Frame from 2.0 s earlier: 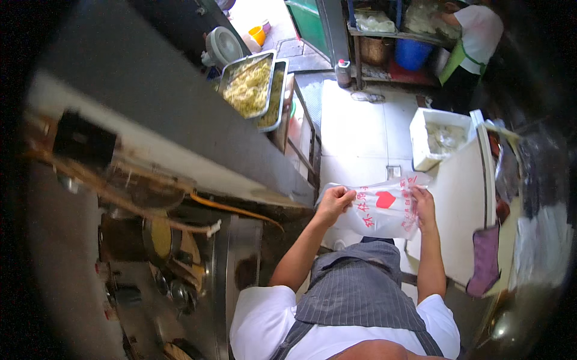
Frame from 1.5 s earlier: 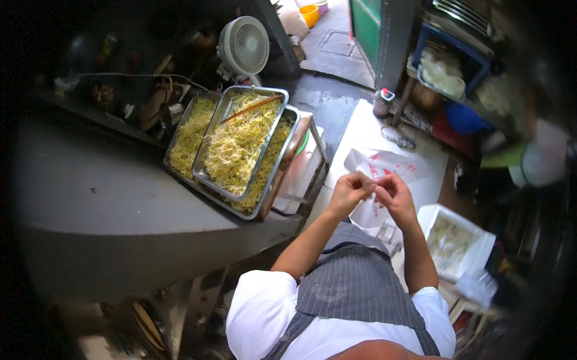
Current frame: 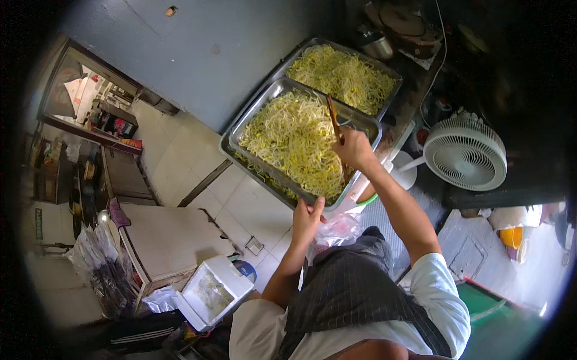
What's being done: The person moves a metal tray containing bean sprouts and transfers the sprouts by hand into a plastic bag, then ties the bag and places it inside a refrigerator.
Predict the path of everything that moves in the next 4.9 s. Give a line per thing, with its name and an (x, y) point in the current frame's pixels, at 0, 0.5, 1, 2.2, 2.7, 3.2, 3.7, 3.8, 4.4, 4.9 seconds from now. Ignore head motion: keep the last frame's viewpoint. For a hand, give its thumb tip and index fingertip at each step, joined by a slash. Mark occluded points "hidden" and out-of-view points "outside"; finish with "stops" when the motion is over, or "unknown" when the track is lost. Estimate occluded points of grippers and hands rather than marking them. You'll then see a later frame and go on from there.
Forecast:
clear plastic bag with red heart print: (335, 232) (353, 209) (383, 274) (393, 278) (384, 243) (386, 240) (398, 242) (400, 241) (400, 249) (397, 256)
small rectangular metal tray: (302, 142) (308, 152) (344, 192) (386, 217) (378, 201) (378, 200) (384, 198) (384, 198) (383, 202) (384, 206)
pair of brown wooden chopsticks: (335, 126) (346, 109) stops
small trayful of yellow bean sprouts: (293, 142) (304, 153) (338, 197) (382, 221) (373, 201) (374, 174) hidden hidden hidden hidden
left hand: (322, 199)/(317, 199) (317, 213)/(306, 199) (347, 279)/(325, 266) (381, 264)/(375, 255) (359, 228)/(358, 225) (356, 226)/(351, 227) (364, 230)/(362, 232) (367, 225)/(364, 228) (374, 233)/(371, 230) (379, 238)/(367, 235)
right hand: (336, 142)/(338, 130) (391, 131)/(386, 126) (402, 159)/(386, 152) (392, 188)/(389, 191) (391, 187)/(380, 182) (390, 186)/(381, 183) (393, 188)/(385, 185) (393, 186)/(386, 182) (391, 218)/(377, 218) (375, 205)/(369, 202)

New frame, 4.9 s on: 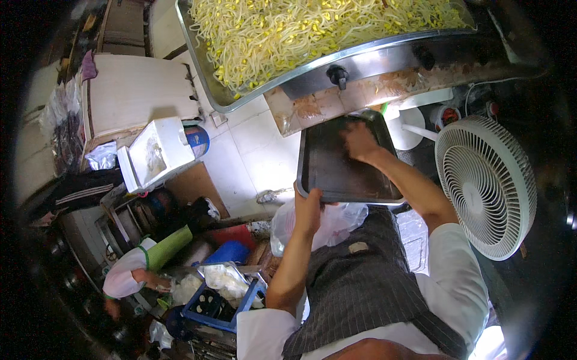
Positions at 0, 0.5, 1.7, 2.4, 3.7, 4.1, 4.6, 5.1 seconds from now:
clear plastic bag with red heart print: (326, 225) (295, 239) (297, 254) (316, 247) (318, 242) (316, 247) (292, 287) (287, 293)
small rectangular metal tray: (348, 159) (347, 171) (332, 184) (339, 176) (345, 171) (345, 173) (320, 206) (312, 216)
left hand: (319, 190)/(311, 176) (322, 209)/(314, 194) (321, 228)/(311, 212) (340, 220)/(328, 206) (342, 217)/(328, 204) (342, 219)/(329, 206) (308, 262)/(304, 252) (309, 267)/(295, 254)
right hand: (348, 146)/(344, 137) (348, 138)/(344, 131) (367, 137)/(355, 130) (364, 142)/(355, 136) (370, 132)/(366, 109) (367, 121)/(362, 111) (373, 157)/(373, 147) (338, 166)/(332, 154)

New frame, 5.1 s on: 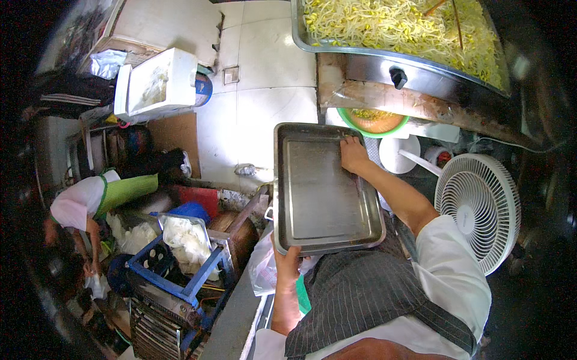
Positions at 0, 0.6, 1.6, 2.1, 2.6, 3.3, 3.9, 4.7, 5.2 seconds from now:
clear plastic bag with red heart print: (265, 268) (269, 254) (158, 148) (146, 133) (159, 128) (258, 41) (298, 23) (326, 50) (343, 59)
small rectangular metal tray: (326, 189) (320, 184) (111, 58) (101, 23) stops
pair of brown wooden chopsticks: (449, 16) (449, 16) (449, 16) (449, 16) (449, 16) (449, 16) (449, 16) (445, 5) (458, 14)
left hand: (299, 245)/(284, 228) (294, 232)/(288, 220) (145, 144)/(142, 140) (143, 137)/(135, 136) (134, 106)/(130, 104) (203, 39)/(198, 27) (245, 7)/(269, 1) (272, 5)/(278, 2) (303, 11)/(312, 8)
right hand: (346, 158)/(344, 145) (377, 162)/(381, 153) (137, 59)/(136, 64) (104, 32)/(107, 34) (161, 122)/(159, 107) (349, 2)/(343, 10) (319, 21)/(319, 3) (430, 17)/(446, 6) (455, 17)/(457, 15)

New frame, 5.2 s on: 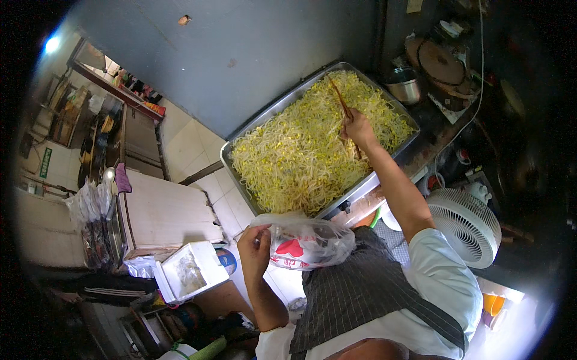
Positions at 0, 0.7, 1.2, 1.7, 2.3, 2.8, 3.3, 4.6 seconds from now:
clear plastic bag with red heart print: (302, 243) (281, 260) (289, 278) (296, 290) (203, 273) (174, 194) (165, 179) (168, 176)
pair of brown wooden chopsticks: (345, 110) (369, 249) (385, 239) (267, 275) (183, 263) (170, 157) (137, 135) (103, 174)
left hand: (267, 231)/(269, 225) (248, 239)/(250, 238) (258, 256)/(260, 254) (280, 281)/(280, 270) (188, 256)/(192, 264) (166, 185)/(168, 190) (159, 187)/(161, 190) (164, 182)/(167, 183)
right hand: (344, 120)/(345, 113) (357, 272)/(349, 269) (384, 266)/(371, 260) (304, 278)/(308, 281) (202, 255)/(202, 254) (181, 160)/(182, 166) (145, 131)/(146, 135) (108, 168)/(108, 169)

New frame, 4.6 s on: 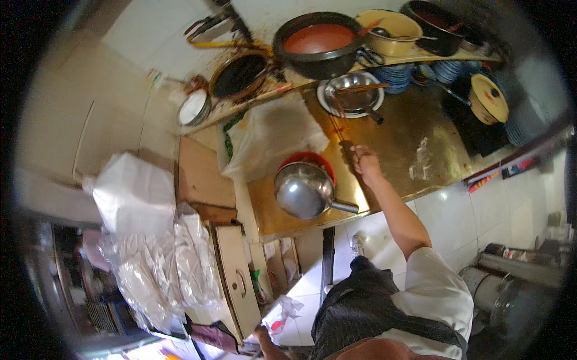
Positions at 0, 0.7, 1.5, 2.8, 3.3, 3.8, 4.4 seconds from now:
clear plastic bag with red heart print: (281, 315) (282, 314) (284, 312) (233, 357) (216, 356) (181, 342) hidden
pair of brown wooden chopsticks: (343, 126) (372, 128) (352, 148) (150, 344) (105, 294) (99, 231) hidden
left hand: (261, 323)/(260, 324) (263, 323)/(262, 321) (265, 332)/(264, 332) outside outside/(223, 359) (179, 337)/(180, 336) (154, 319)/(155, 318)
right hand: (358, 147)/(353, 151) (380, 146)/(377, 148) (365, 178)/(360, 182) (161, 347)/(164, 351) (112, 296)/(114, 299) (103, 234)/(105, 235) (101, 215)/(104, 213)

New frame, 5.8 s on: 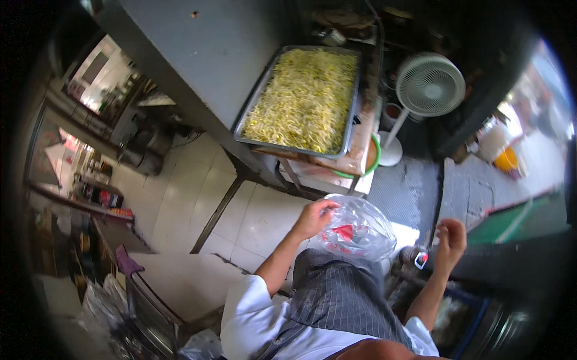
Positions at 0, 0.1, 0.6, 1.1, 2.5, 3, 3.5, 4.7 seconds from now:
clear plastic bag with red heart print: (353, 230) (338, 209) (281, 177) (271, 126) (304, 125) (308, 121) (291, 114) (300, 104)
handful of yellow bean sprouts: hidden hidden (313, 120) (323, 82) (304, 127) (303, 118) (294, 113) (300, 102)
left hand: (331, 214)/(337, 207) (310, 199)/(314, 191) (243, 175)/(243, 170) (248, 118)/(256, 110) (259, 108)/(266, 93) (291, 117)/(296, 108) (258, 116)/(268, 110) (273, 88)/(275, 87)
right hand: (442, 229)/(445, 223) (414, 181)/(414, 172) (318, 139)/(294, 123) (317, 88)/(326, 75) (349, 116)/(347, 110) (349, 121)/(349, 105) (320, 110)/(317, 108) (338, 123)/(336, 106)

